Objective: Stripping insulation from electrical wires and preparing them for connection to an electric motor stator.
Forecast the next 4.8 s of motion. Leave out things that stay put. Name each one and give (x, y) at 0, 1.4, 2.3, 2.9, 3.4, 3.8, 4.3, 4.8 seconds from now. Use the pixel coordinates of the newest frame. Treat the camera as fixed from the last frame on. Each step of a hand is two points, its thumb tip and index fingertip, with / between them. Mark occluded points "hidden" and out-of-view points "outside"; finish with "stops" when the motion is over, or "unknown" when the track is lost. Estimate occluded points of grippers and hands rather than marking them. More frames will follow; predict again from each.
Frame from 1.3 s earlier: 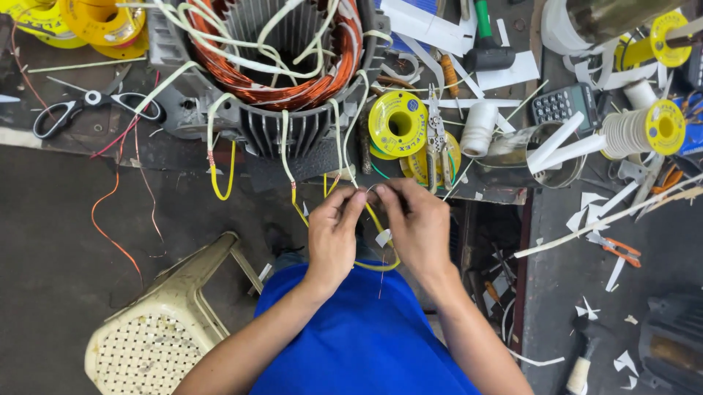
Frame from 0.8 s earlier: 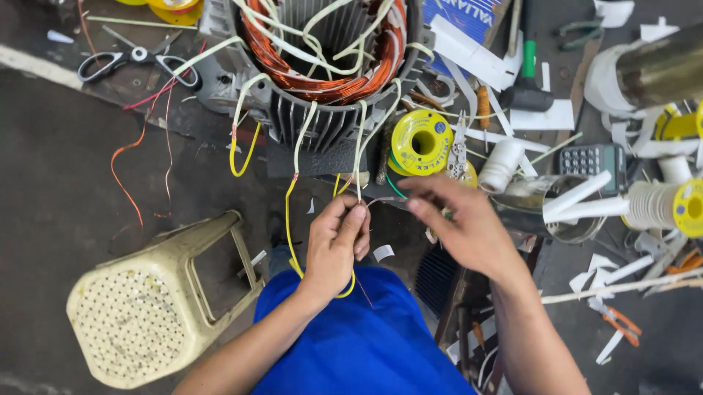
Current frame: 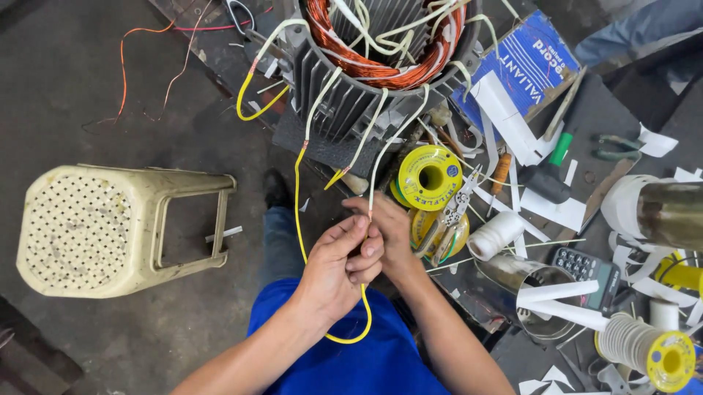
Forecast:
yellow insulated wire: (367, 325) (340, 303) (387, 334) (363, 301) (371, 310) (378, 338) stops
white sleeved stator lead: (392, 140) (387, 136) (399, 145) (409, 134) (399, 143) (402, 140) (400, 140) (406, 137)
thin copper wire strand: hidden hidden (360, 220) (327, 196) (392, 225) (393, 215) (348, 207) (332, 198)
left hand: (366, 220)/(375, 232) (356, 215)/(366, 221) (379, 229)/(386, 238) (374, 225)/(387, 240) (373, 220)/(388, 226) (378, 227)/(388, 239) (385, 236)/(399, 238) (364, 247)/(381, 248)
right hand: (362, 211)/(348, 199) (347, 290)/(337, 283) (346, 174)/(344, 174) (340, 218)/(346, 192) (421, 240)/(410, 240) (413, 199)/(408, 200) (385, 197)/(369, 180) (319, 243)/(332, 212)

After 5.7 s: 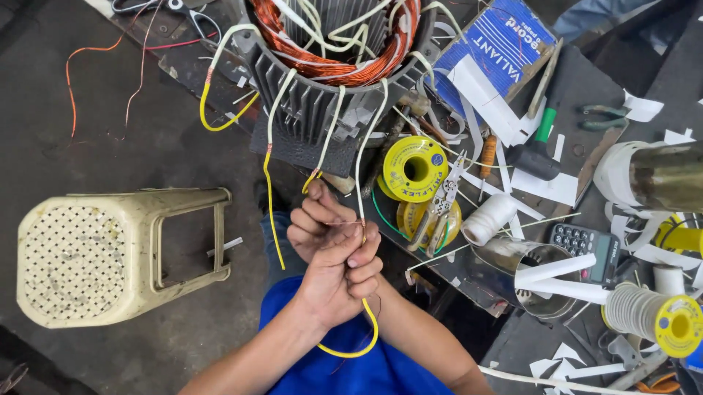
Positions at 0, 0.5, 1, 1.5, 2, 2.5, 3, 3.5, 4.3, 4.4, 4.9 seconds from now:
yellow insulated wire: (375, 338) (369, 300) (379, 332) (381, 345) (374, 312) (374, 311) (390, 330) (371, 304) (388, 326) (394, 330) (378, 311)
white sleeved stator lead: (365, 140) (382, 129) (385, 140) (382, 141) (383, 142) (380, 138) (382, 140) (380, 138) (387, 138) (385, 139) (376, 139)
thin copper wire strand: (346, 223) (323, 194) (394, 225) (367, 214) (344, 205) (390, 229) (366, 216) (347, 205) (394, 217) (386, 215) (346, 204)
long reddish copper wire tail: (370, 329) (364, 335) (357, 341) (350, 348) hidden hidden hidden hidden hidden hidden (345, 323)
left hand: (362, 228)/(372, 232) (363, 225)/(376, 224) (370, 230)/(380, 240) (371, 229)/(379, 239) (374, 227)/(389, 221) (368, 226)/(384, 227) (378, 228)/(391, 233) (366, 221)/(379, 208) (375, 226)/(390, 227) (376, 226)/(391, 228) (364, 220)/(375, 212)
right hand: (356, 220)/(322, 189) (343, 216)/(345, 180) (424, 210)/(435, 203) (375, 186)/(381, 180) (394, 196)/(391, 179) (418, 225)/(406, 229) (373, 168)/(370, 173) (398, 198)/(395, 184) (419, 197)/(413, 192) (399, 189)/(395, 183) (369, 169)/(355, 170)

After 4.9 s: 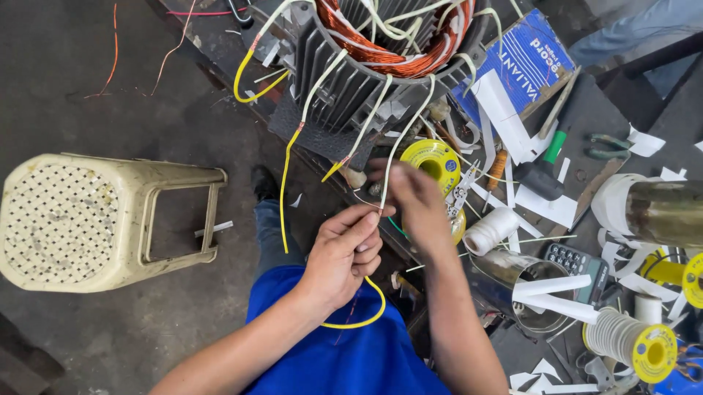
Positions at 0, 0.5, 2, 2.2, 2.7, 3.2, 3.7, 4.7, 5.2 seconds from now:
metal wire stripper pliers: (457, 199) (457, 199) (457, 199) (457, 199) (457, 199) (470, 199) (450, 254) (427, 248) (441, 226)
yellow insulated wire: (381, 309) (360, 312) (373, 290) (391, 315) (378, 303) (363, 280) (362, 312) (376, 325) (389, 322)
white sleeved stator lead: (399, 139) (399, 138) (411, 137) (414, 140) (406, 138) (389, 133) (393, 140) (405, 138) (413, 135)
thin copper wire strand: (360, 200) (322, 250) hidden (420, 231) (413, 219) (405, 216) (396, 213) (410, 221) (441, 217)
left hand: (377, 218)/(388, 211) (365, 222)/(383, 215) (381, 227)/(398, 218) (389, 221)/(403, 223) (382, 215)/(398, 221) (371, 205)/(380, 221) (365, 224)/(373, 223) (383, 235)/(392, 230) (398, 238)/(399, 246)
right hand: (389, 168)/(372, 167) (349, 248)/(343, 241) (378, 234)/(379, 214) (456, 228)/(439, 229) (471, 207)/(450, 189) (419, 222)/(470, 207) (418, 262)/(422, 235) (404, 256)/(417, 214) (400, 226)/(435, 194)

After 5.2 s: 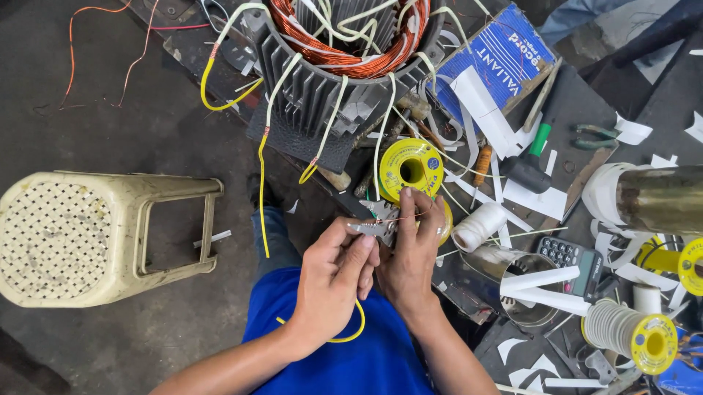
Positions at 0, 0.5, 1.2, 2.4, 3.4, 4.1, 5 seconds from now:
metal wire stripper pliers: (384, 225) (386, 227) (399, 239) (372, 252) (377, 253) (366, 240) (363, 241)
yellow insulated wire: (362, 324) (368, 327) (341, 319) (316, 321) (318, 333) (302, 338) (298, 338)
white sleeved stator lead: (380, 136) (381, 139) (368, 141) (358, 143) (365, 142) (359, 140) (358, 140)
thin copper wire strand: (412, 216) (439, 218) hidden hidden hidden hidden hidden
left hand: (370, 239)/(372, 247) (373, 239)/(378, 249) (354, 233)/(361, 228) (331, 230)/(339, 236) (335, 227)/(346, 237) (327, 218)/(336, 230) (325, 225)/(339, 231)
right hand: (377, 227)/(407, 193) (377, 235)/(409, 198) (383, 266)/(376, 244) (364, 276)/(362, 234) (364, 279)/(360, 241) (356, 257)/(343, 236) (350, 258)/(344, 249)

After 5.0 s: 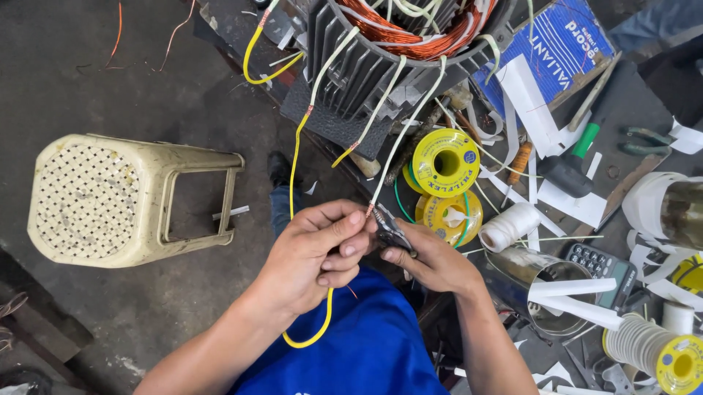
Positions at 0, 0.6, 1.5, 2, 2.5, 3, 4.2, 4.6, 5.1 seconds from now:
metal wire stripper pliers: (393, 234) (392, 234) (463, 166) (464, 180) (464, 180) (464, 180) (464, 180) (464, 180) (476, 181)
yellow insulated wire: (326, 327) (322, 321) (413, 290) (432, 295) (540, 325) (515, 338) (442, 218) (441, 289) (474, 268)
white sleeved stator lead: (404, 128) (407, 128) (419, 126) (434, 134) (426, 108) (421, 100) (411, 95) (414, 95) (417, 94)
long reddish copper wire tail: (353, 293) (351, 323) hidden hidden outside (435, 220) (419, 196) (403, 262) (429, 251)
left hand: (360, 215)/(374, 222) (360, 211)/(370, 224) (414, 213)/(425, 202) (450, 219)/(459, 218) (449, 208)/(457, 216) (444, 200)/(440, 213) (423, 177)/(416, 188) (414, 194)/(416, 186) (426, 184)/(431, 180)
right hand: (381, 250)/(374, 240) (383, 252)/(372, 232) (450, 189)/(477, 162) (439, 236)/(443, 224) (465, 232)/(466, 241) (407, 235)/(429, 220) (407, 232)/(401, 214) (519, 205)/(531, 187) (462, 189)/(479, 181)

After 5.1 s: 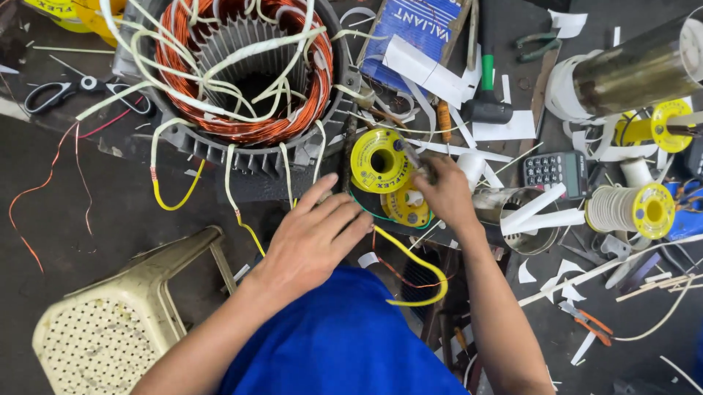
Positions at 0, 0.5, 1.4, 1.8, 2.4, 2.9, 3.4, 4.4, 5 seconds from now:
metal wire stripper pliers: (418, 163) (570, 342) (391, 272) (394, 238) (393, 232) (394, 237) (390, 248) (376, 255) (435, 237)
yellow insulated wire: (437, 272) (471, 258) (497, 248) (514, 245) (510, 231) (476, 258) (465, 260) (438, 270) (491, 170)
white sleeved stator lead: (320, 156) (319, 158) (326, 139) stops
long reddish copper wire tail: (398, 276) (385, 229) (490, 233) (497, 224) (466, 251) (469, 256) (455, 301) (460, 289) hidden
left hand: (367, 224)/(370, 215) (384, 215)/(383, 209) (395, 181)/(409, 182) (387, 182)/(410, 181) (382, 183)/(402, 185) (377, 190)/(395, 195) (375, 198)/(388, 210) (363, 220)/(360, 230) (403, 164)/(406, 162)
right hand: (411, 178)/(421, 161) (550, 356)/(564, 297) (374, 305)/(362, 264) (374, 267)/(362, 238) (379, 261)/(363, 230) (377, 264)/(364, 239) (382, 278)/(360, 257) (368, 282)/(340, 271) (415, 252)/(409, 228)

